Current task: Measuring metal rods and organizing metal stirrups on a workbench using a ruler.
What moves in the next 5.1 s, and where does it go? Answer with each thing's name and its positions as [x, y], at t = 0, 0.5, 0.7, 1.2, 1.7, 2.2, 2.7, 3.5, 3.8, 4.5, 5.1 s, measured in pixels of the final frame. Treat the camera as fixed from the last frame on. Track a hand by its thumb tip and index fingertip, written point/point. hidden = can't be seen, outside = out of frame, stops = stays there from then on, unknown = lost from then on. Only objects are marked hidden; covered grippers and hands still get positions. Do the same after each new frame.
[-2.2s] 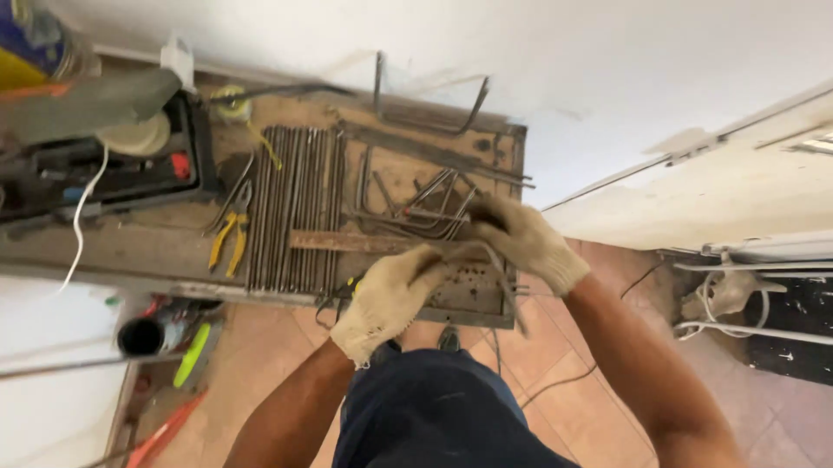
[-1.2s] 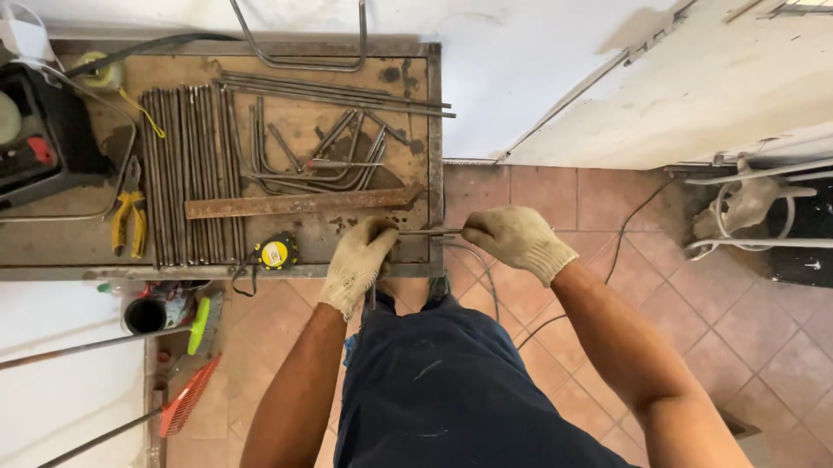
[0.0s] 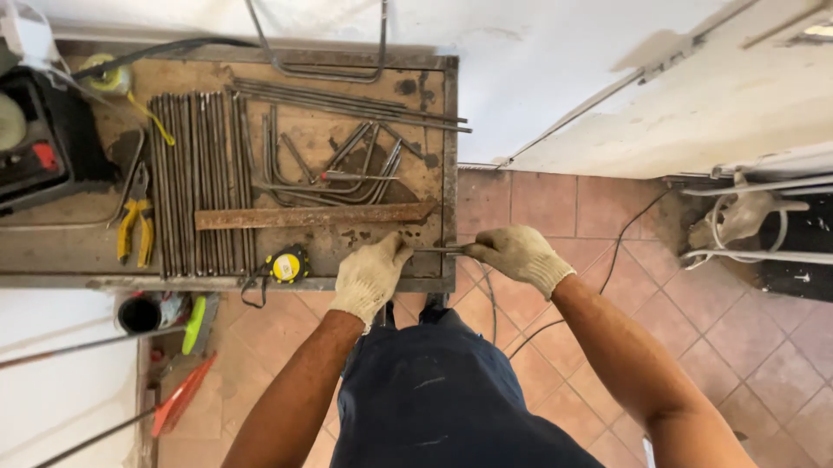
bent steel rod: [429, 250] [432, 253] [440, 251] [452, 254] [452, 254] [452, 254] [385, 309] [429, 261] stops
yellow and black tape measure: [288, 265] [288, 265] [318, 279] [406, 317] [444, 309] [377, 258] [399, 245] [384, 254] [377, 246] stops
left hand: [408, 250]/[401, 252] [408, 253]/[400, 253] [361, 257]/[333, 249] [435, 342]/[425, 289] [467, 334]/[458, 326] [397, 270]/[383, 260] [411, 257]/[395, 259] [396, 261]/[390, 261] [388, 255]/[380, 256] [395, 256]/[386, 256] [395, 255]/[383, 259]
right hand: [466, 249]/[484, 258] [466, 254]/[476, 249] [518, 232]/[526, 208] [437, 331]/[436, 296] [493, 312]/[498, 297] [559, 250]/[556, 251] [548, 246]/[543, 243] [548, 247]/[542, 241] [529, 245]/[524, 242] stops

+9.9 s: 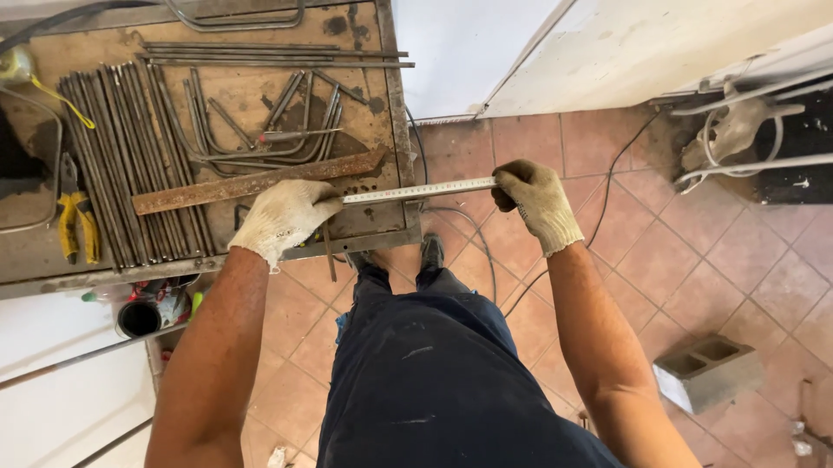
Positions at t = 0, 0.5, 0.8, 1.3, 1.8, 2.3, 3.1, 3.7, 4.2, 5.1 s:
yellow and black tape measure: [336, 200] [333, 200] [332, 196] [337, 200] [337, 198] [337, 199] [337, 199] [337, 197] [296, 216] [233, 244]
left hand: [339, 198]/[341, 201] [338, 202]/[338, 201] [339, 194]/[336, 197] [342, 202]/[339, 202] [343, 197]/[342, 199] [346, 199]/[342, 203] [341, 199]/[340, 201] [374, 208]/[363, 197] [254, 211]/[247, 212] [341, 207]/[331, 215]
right hand: [496, 176]/[495, 175] [493, 174]/[491, 175] [494, 174]/[492, 176] [495, 174]/[494, 175] [494, 175]/[493, 174] [497, 172]/[494, 174] [493, 175]/[493, 174] [485, 166]/[480, 147] [435, 191]/[439, 182] [423, 191]/[430, 196]

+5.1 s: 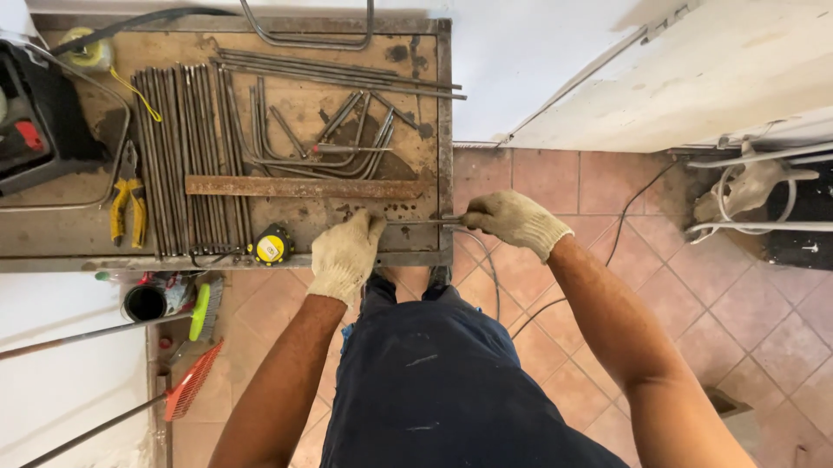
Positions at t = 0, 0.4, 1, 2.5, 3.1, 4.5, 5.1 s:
bent steel rod: [416, 222] [418, 222] [421, 229] [434, 224] [430, 225] [445, 226] [442, 222]
rusty square metal tube: [307, 187] [307, 187] [298, 163] [513, 223] [519, 236] [561, 232] [565, 230]
left hand: [382, 224]/[369, 230] [379, 218]/[371, 229] [381, 227]/[366, 239] [385, 221]/[368, 234] [387, 222]/[370, 234] [412, 225]/[391, 235] [412, 221]/[382, 237]
right hand: [463, 218]/[466, 223] [459, 221]/[466, 222] [339, 193]/[362, 164] [507, 282]/[524, 235] [517, 283]/[542, 235] [583, 250]/[587, 242] [600, 246]/[600, 250]

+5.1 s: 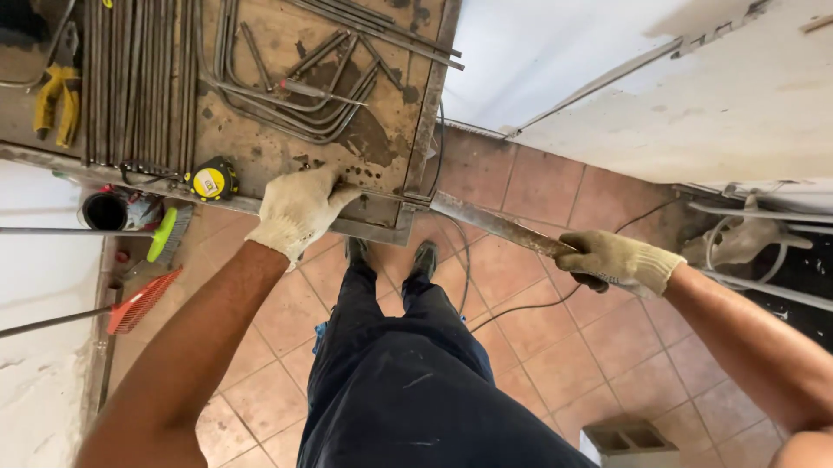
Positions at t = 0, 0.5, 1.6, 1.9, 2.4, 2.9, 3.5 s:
bent steel rod: [393, 196] [389, 193] [378, 206] [379, 210] [379, 210] [373, 218] [342, 243]
rusty square metal tube: [527, 238] [532, 248] [410, 328] [411, 345] [398, 330] [400, 408] [420, 424]
left hand: [360, 187]/[327, 197] [360, 191]/[329, 197] [356, 200]/[331, 197] [356, 197]/[325, 198] [358, 200]/[325, 200] [343, 198]/[338, 186] [261, 265]/[259, 245]
right hand: [558, 263]/[557, 267] [544, 250]/[560, 279] [402, 335]/[390, 349] [399, 366]/[393, 364] [392, 344]/[376, 347] [395, 420]/[387, 426] [416, 439]/[403, 443]

